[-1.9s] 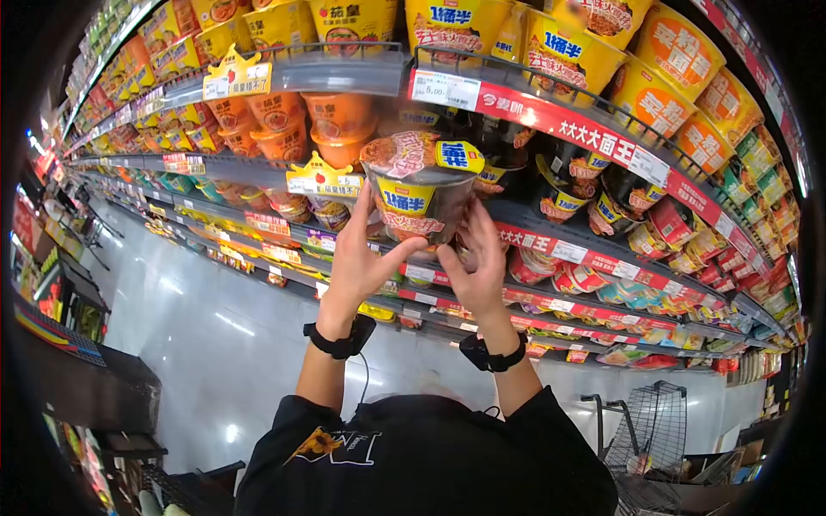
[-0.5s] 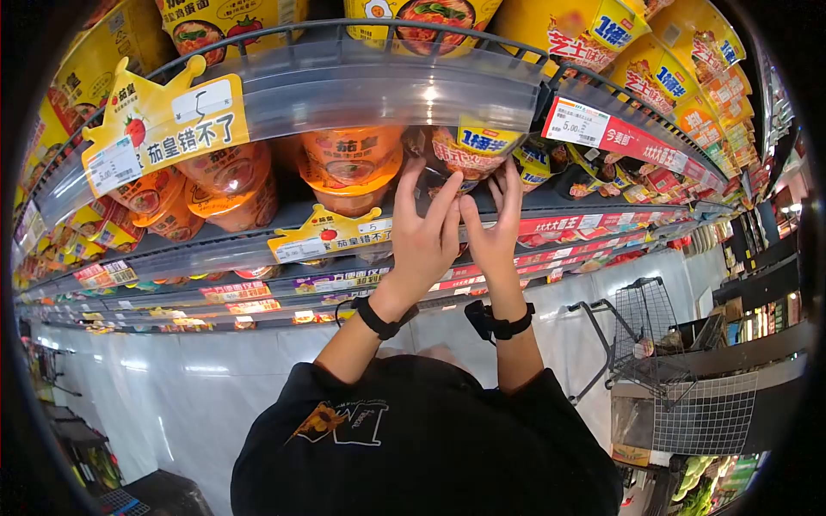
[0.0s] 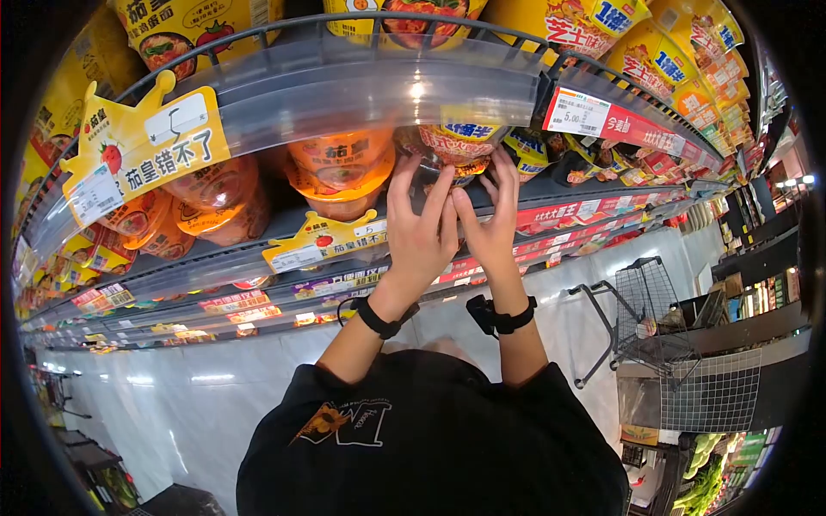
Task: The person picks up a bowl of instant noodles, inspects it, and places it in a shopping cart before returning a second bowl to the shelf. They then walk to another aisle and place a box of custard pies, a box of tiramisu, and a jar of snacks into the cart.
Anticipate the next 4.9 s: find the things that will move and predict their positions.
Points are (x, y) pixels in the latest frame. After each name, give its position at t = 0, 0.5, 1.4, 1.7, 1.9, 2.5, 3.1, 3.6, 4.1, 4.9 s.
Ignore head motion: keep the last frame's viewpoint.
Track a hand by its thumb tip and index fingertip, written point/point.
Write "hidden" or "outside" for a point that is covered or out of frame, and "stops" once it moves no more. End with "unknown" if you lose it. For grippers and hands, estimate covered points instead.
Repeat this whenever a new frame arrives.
left hand: (449, 200)/(450, 169) (465, 218)/(465, 201) (633, 299)/(636, 295) (665, 320)/(666, 317) (661, 328)/(660, 327) (679, 303)/(676, 302) (690, 282)/(687, 282) (695, 290)/(691, 290) (689, 298)/(685, 299) (656, 315)/(652, 316)
right hand: (457, 191)/(495, 150) (477, 216)/(508, 175) (631, 303)/(633, 293) (661, 324)/(664, 317) (668, 333)/(670, 326) (687, 317)/(687, 316) (687, 302)/(686, 301) (689, 314)/(685, 314) (682, 321)/(679, 322) (650, 326)/(652, 335)

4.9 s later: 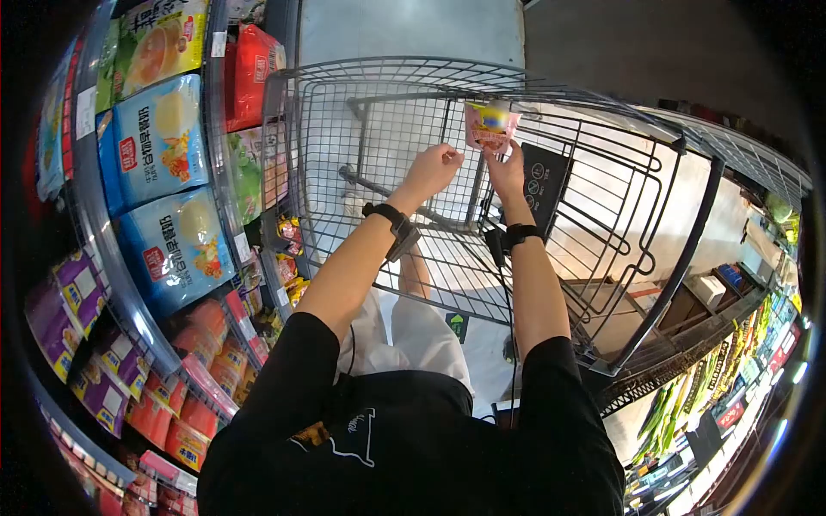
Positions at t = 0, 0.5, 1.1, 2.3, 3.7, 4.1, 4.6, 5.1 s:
pink instant noodle bowl with yellow label: (490, 125) (488, 125) (484, 126) (280, 323) (363, 481) (425, 475) (409, 486) (365, 504)
left hand: (462, 157)/(456, 159) (476, 145)/(461, 129) (478, 146)/(473, 131) (242, 377)/(253, 371) outside/(348, 503) outside/(409, 507) outside/(395, 511) outside
right hand: (485, 149)/(516, 137) (483, 143)/(514, 134) (473, 150)/(509, 134) (307, 355)/(298, 305) (389, 495)/(368, 486) (445, 480)/(434, 470) (422, 497)/(412, 486) (372, 514)/(361, 508)

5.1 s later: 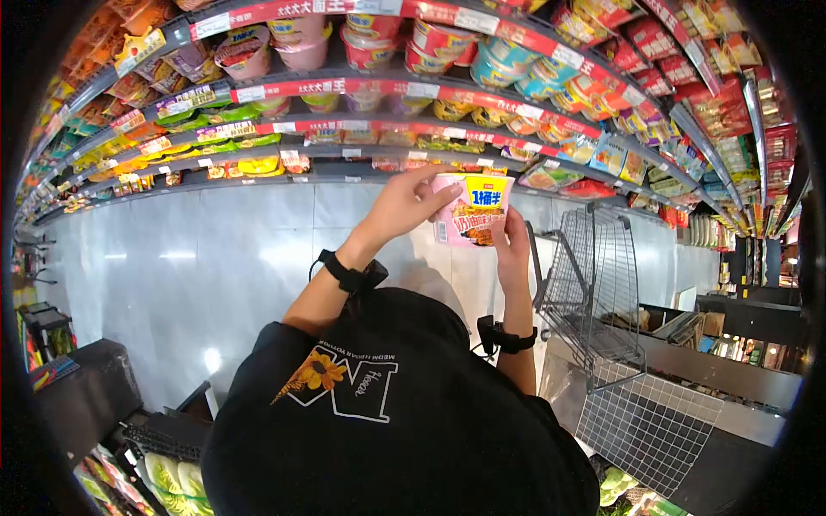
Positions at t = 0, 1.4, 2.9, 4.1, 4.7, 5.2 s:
pink instant noodle bowl with yellow label: (472, 209) (364, 74) (235, 109) (214, 106) (221, 118) (255, 138)
left hand: (457, 191)/(455, 174) (345, 54)/(345, 43) (220, 98)/(226, 90) (192, 87)/(212, 85) (205, 92)/(226, 96) (242, 106)/(263, 119)
right hand: (492, 222)/(500, 204) (374, 88)/(417, 70) (234, 123)/(277, 90) (222, 115)/(259, 89) (225, 134)/(266, 106) (247, 165)/(296, 142)

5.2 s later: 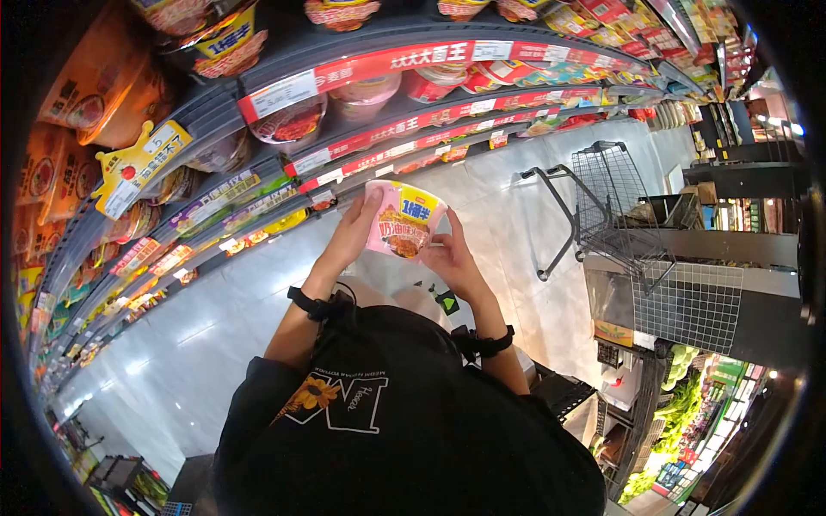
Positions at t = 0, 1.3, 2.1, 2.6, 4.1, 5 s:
pink instant noodle bowl with yellow label: (403, 221) (469, 284) (353, 168) (312, 148) (298, 125) (298, 125)
left hand: (376, 191)/(383, 192) (471, 290)/(447, 275) (318, 201)/(295, 160) (285, 196)/(248, 147) (311, 268)/(311, 270) (320, 284)/(309, 276)
right hand: (421, 254)/(449, 209) (498, 307)/(502, 267) (359, 222)/(401, 161) (325, 199)/(360, 128) (425, 276)/(430, 274) (431, 352)/(429, 359)

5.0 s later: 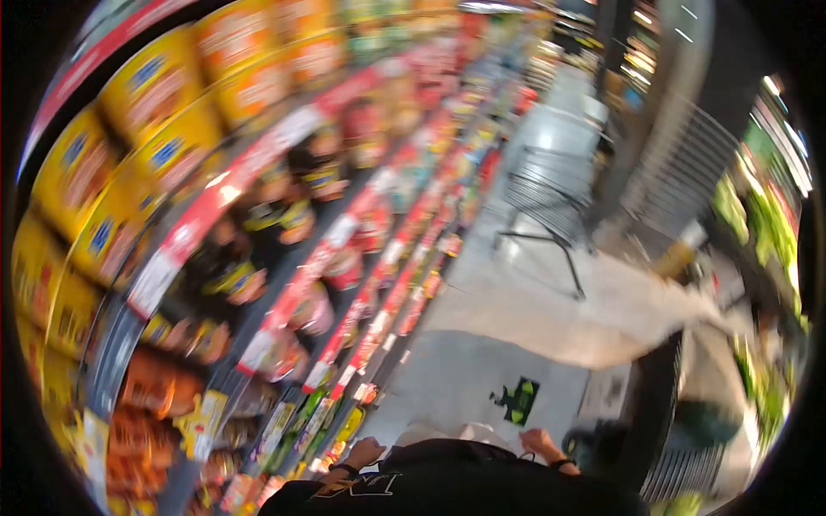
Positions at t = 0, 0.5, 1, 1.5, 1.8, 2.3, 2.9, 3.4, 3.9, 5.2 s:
left hand: (387, 449)/(377, 449) (459, 391)/(452, 394) (528, 494)/(523, 489) (484, 503)/(481, 499) outside unknown
right hand: (518, 436)/(521, 442) outside outside outside outside unknown

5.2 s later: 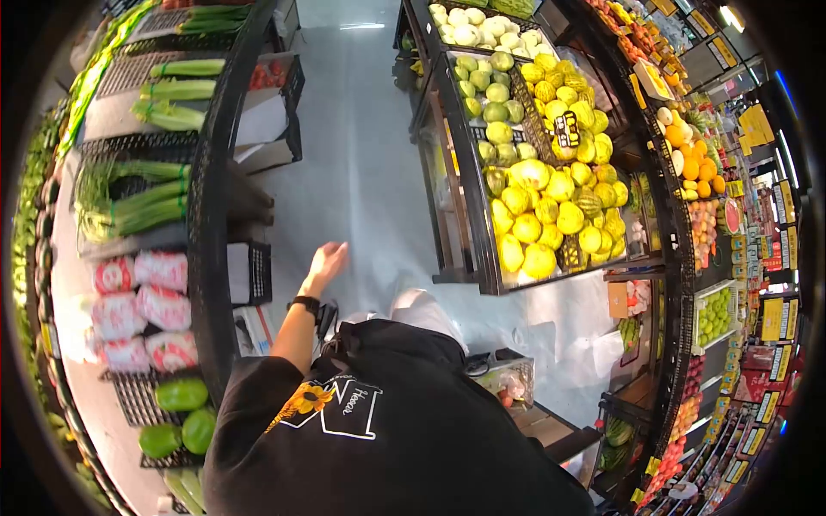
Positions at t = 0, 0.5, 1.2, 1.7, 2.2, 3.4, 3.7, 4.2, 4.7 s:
left hand: (347, 246)/(345, 252) (298, 177)/(296, 187) outside outside outside outside outside outside outside
right hand: (492, 386)/(490, 388) (485, 178)/(482, 181) (421, 58)/(420, 61) (395, 0)/(395, 3) outside outside outside outside outside

